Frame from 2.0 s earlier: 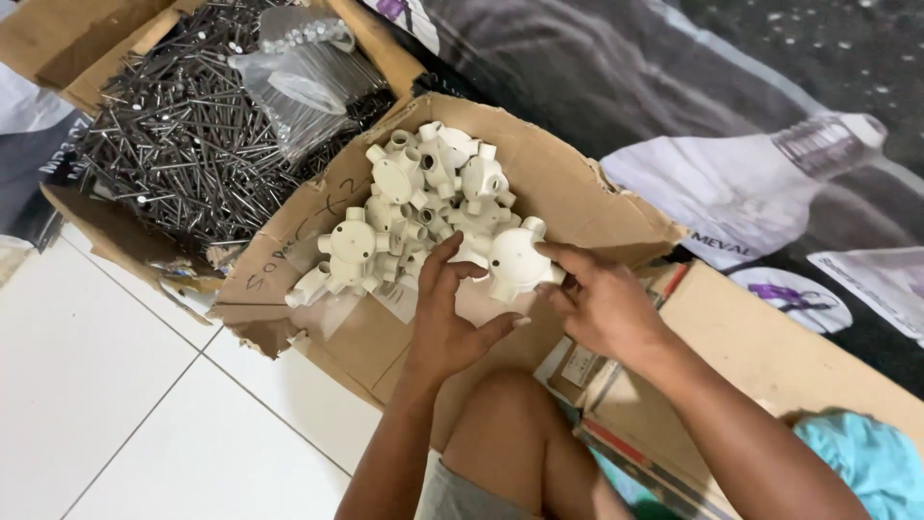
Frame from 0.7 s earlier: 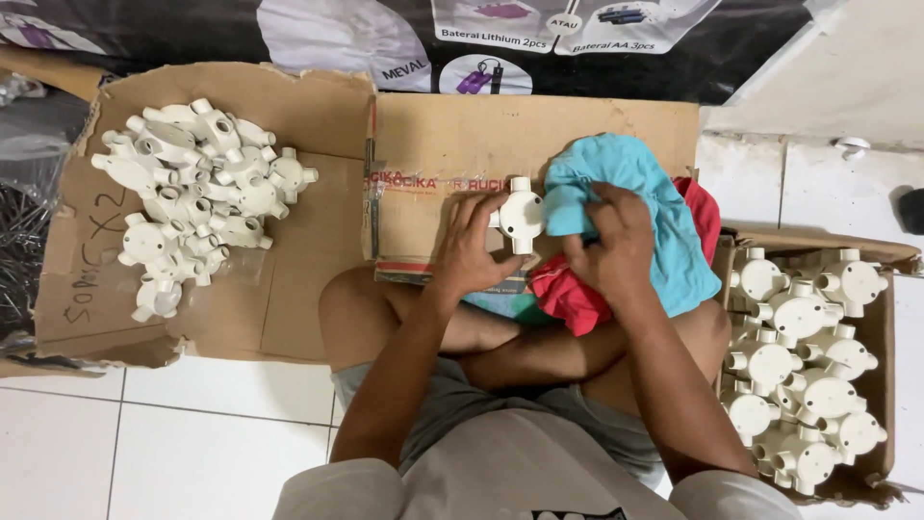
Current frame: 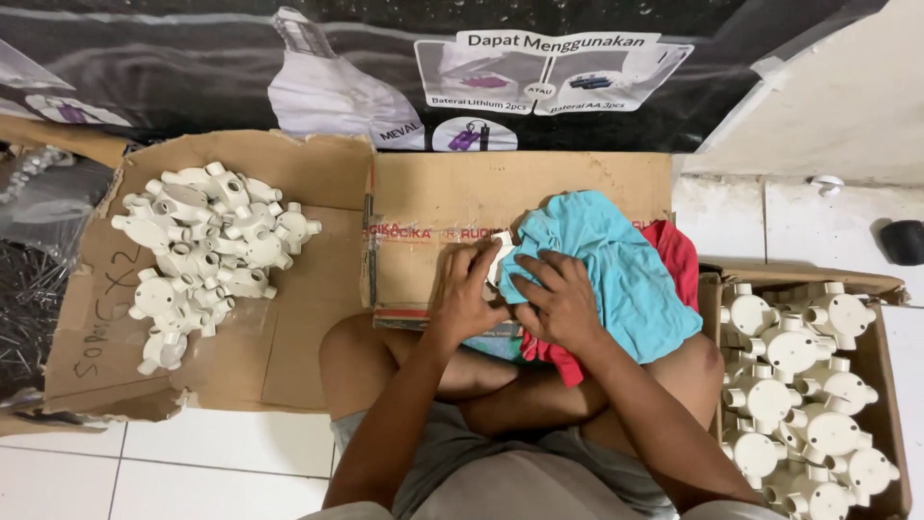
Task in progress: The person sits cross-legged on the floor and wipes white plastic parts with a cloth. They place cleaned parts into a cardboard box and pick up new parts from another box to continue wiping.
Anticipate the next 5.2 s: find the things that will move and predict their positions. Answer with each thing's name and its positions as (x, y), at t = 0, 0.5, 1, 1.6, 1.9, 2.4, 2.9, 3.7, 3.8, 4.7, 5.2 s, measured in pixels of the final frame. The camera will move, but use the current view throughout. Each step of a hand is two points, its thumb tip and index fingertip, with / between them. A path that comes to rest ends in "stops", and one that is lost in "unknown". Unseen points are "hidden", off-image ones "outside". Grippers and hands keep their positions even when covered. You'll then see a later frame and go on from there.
white plastic junction box: (505, 264) (501, 280) (497, 285) (506, 288) (504, 293) stops
turquoise cloth: (601, 272) (603, 274) (602, 277) (605, 284) (607, 293) (609, 293) (609, 292) (611, 296) (612, 298) (607, 293) (607, 293)
left hand: (517, 301)/(498, 241) (522, 311)/(506, 244) (510, 298)/(499, 248) (513, 323)/(503, 255) (503, 325)/(509, 256) (509, 325)/(509, 255) (527, 322)/(508, 253) (511, 317)/(507, 265) (509, 314)/(505, 269) (517, 348)/(504, 271) (518, 338)/(502, 271)
right hand: (518, 297)/(509, 280) (520, 281)/(516, 264) (514, 286)/(512, 263) (528, 270)/(517, 247) (518, 303)/(509, 282) (521, 286)/(517, 275) (516, 271)/(515, 265) (523, 285)/(523, 277) (522, 292)/(524, 280) (517, 280)/(517, 276) (521, 279)/(514, 274)

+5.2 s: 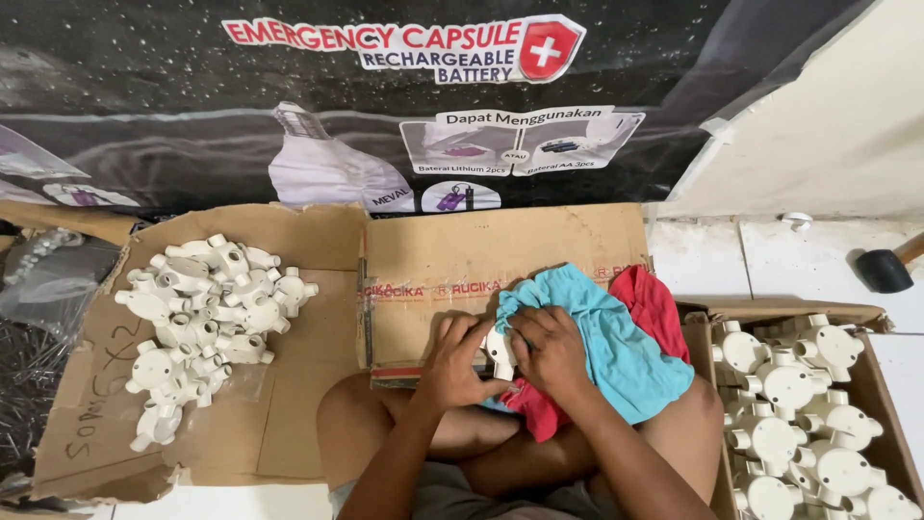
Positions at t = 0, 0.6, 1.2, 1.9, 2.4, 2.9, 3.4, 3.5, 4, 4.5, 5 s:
white plastic junction box: (498, 350) (499, 345) (493, 331) (493, 333) (496, 339) (500, 347) (505, 338) (504, 337) (502, 334) stops
left hand: (515, 389)/(494, 322) (518, 380)/(494, 315) (516, 365)/(488, 302) (514, 367)/(485, 307) (512, 364)/(490, 319) (511, 377)/(498, 318) (510, 375)/(499, 319) (510, 373)/(500, 318) (515, 369)/(497, 315) (513, 366)/(493, 312) (510, 364)/(486, 324)
right hand: (512, 329)/(505, 325) (510, 324)/(507, 318) (510, 319)/(508, 310) (510, 337)/(511, 330) (514, 323)/(513, 314) (515, 329)/(513, 319) (518, 358)/(516, 344) (516, 350)/(516, 340) (514, 351)/(514, 339) (511, 314)/(511, 305) (513, 335)/(511, 326)

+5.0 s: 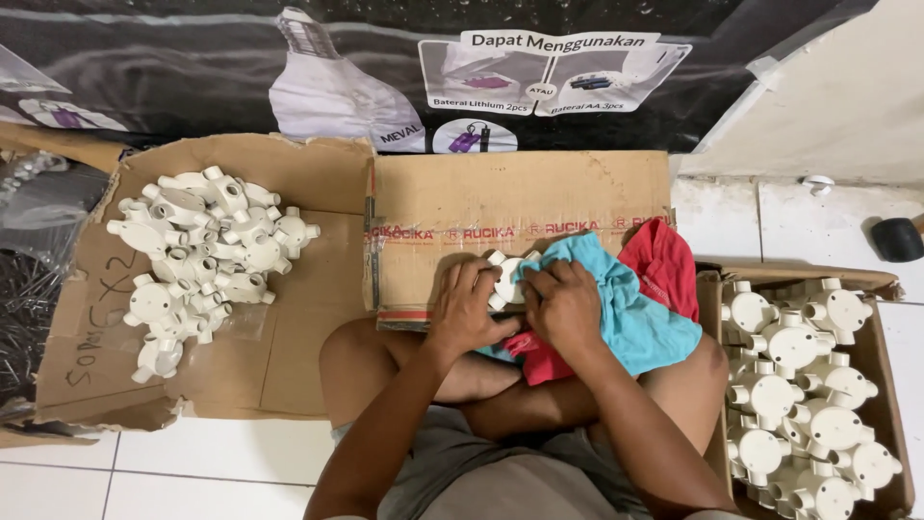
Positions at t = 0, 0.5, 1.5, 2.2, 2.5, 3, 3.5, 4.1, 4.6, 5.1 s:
white plastic junction box: (508, 280) (518, 272) (507, 278) (502, 266) (508, 267) (512, 273) (517, 270) (506, 255) stops
left hand: (521, 312)/(499, 271) (506, 311)/(510, 256) (508, 314)/(501, 259) (497, 308)/(497, 245) (512, 310)/(510, 254) (527, 306)/(519, 266) (528, 306)/(514, 262) (515, 283)/(498, 259) (509, 279)/(499, 254) (508, 285)/(511, 247)
right hand: (525, 284)/(524, 275) (518, 307)/(519, 299) (522, 271)/(524, 260) (504, 297)/(495, 291) (521, 312)/(511, 308) (540, 285)/(533, 278) (537, 302)/(534, 294) (550, 275)/(550, 268) (532, 283)/(528, 272) (529, 285)/(526, 278)

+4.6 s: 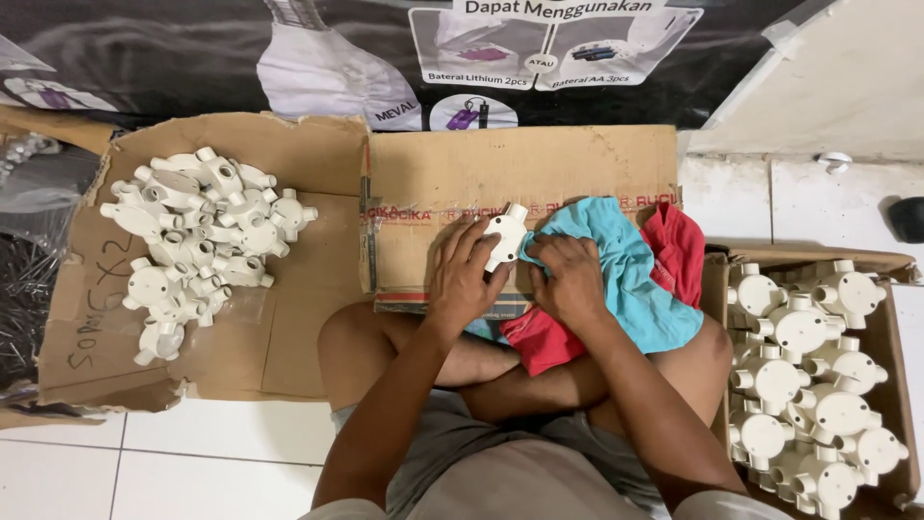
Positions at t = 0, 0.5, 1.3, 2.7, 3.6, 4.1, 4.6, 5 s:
left hand: (508, 262)/(498, 237) (507, 269)/(510, 229) (513, 285)/(507, 239) (510, 281)/(504, 235) (517, 282)/(506, 237) (509, 281)/(508, 240) stops
right hand: (532, 266)/(528, 255) (528, 269)/(526, 261) (540, 264)/(536, 262) (537, 253)/(537, 248) (537, 265)/(533, 256) (528, 258)/(537, 234) (533, 281)/(528, 275) (530, 280)/(524, 273)

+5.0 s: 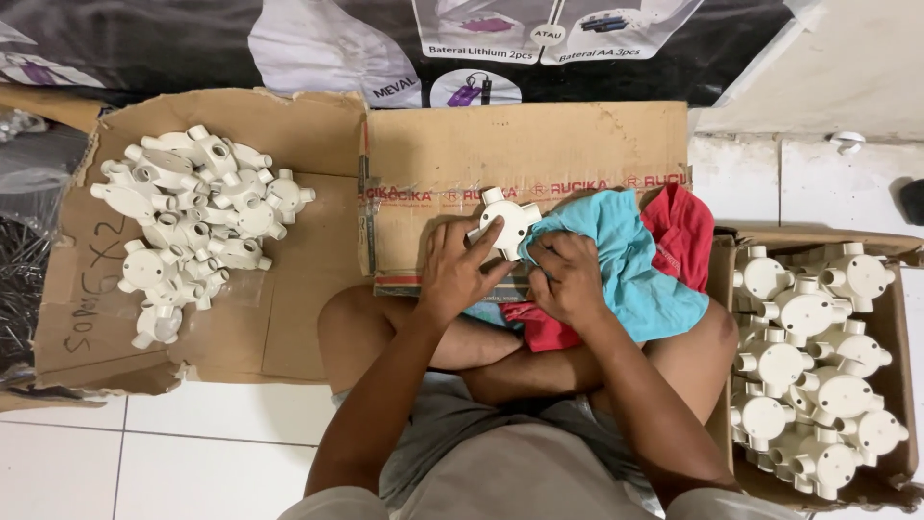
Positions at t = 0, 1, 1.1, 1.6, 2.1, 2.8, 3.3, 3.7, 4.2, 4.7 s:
white plastic junction box: (502, 224) (509, 229) (511, 229) (499, 246) stops
left hand: (510, 258)/(503, 218) (512, 250)/(504, 232) (514, 253)/(503, 233) (516, 276)/(504, 233) (521, 282)/(505, 227) (516, 278)/(504, 228) (515, 280)/(507, 231) stops
right hand: (533, 262)/(527, 255) (534, 267)/(527, 263) (535, 265)/(531, 261) (535, 259)/(531, 262) (546, 252)/(538, 253) (533, 263)/(530, 261) (533, 266)/(524, 261) (537, 250)/(528, 242) (534, 261)/(537, 267) (534, 260)/(541, 268)

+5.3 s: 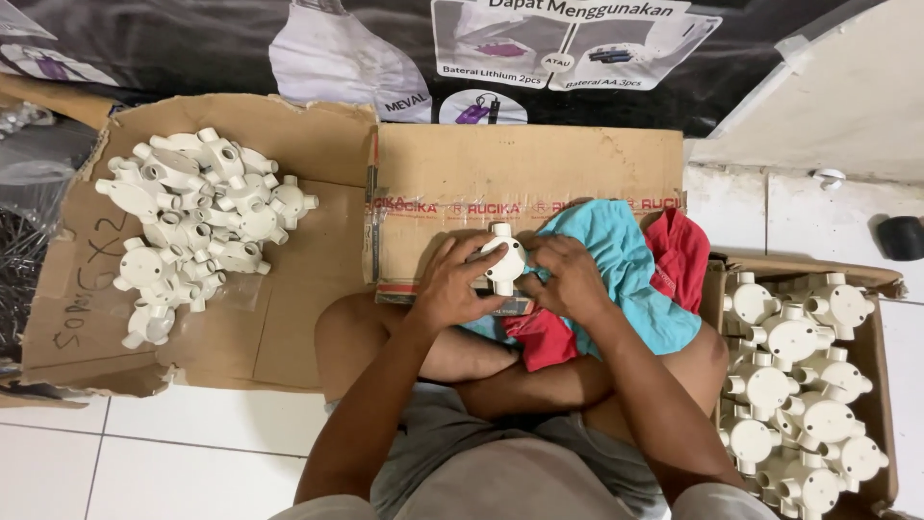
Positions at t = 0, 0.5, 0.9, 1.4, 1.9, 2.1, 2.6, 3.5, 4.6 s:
turquoise cloth: (614, 273) (610, 277) (614, 286) (619, 286) (616, 284) (609, 287) (610, 290) (611, 290) (619, 292)
left hand: (508, 295)/(509, 248) (512, 289)/(506, 241) (517, 285)/(505, 241) (517, 289)/(508, 242) (519, 287)/(507, 242) (519, 287)/(509, 241) (526, 290)/(503, 240) (521, 280)/(499, 242) (512, 288)/(505, 243)
right hand: (522, 270)/(529, 267) (530, 263)/(530, 252) (532, 273)/(534, 260) (556, 253)/(555, 246) (549, 252)/(549, 239) (525, 270)/(527, 249) (540, 284)/(533, 273) (526, 290)/(520, 274) (542, 277)/(542, 268)

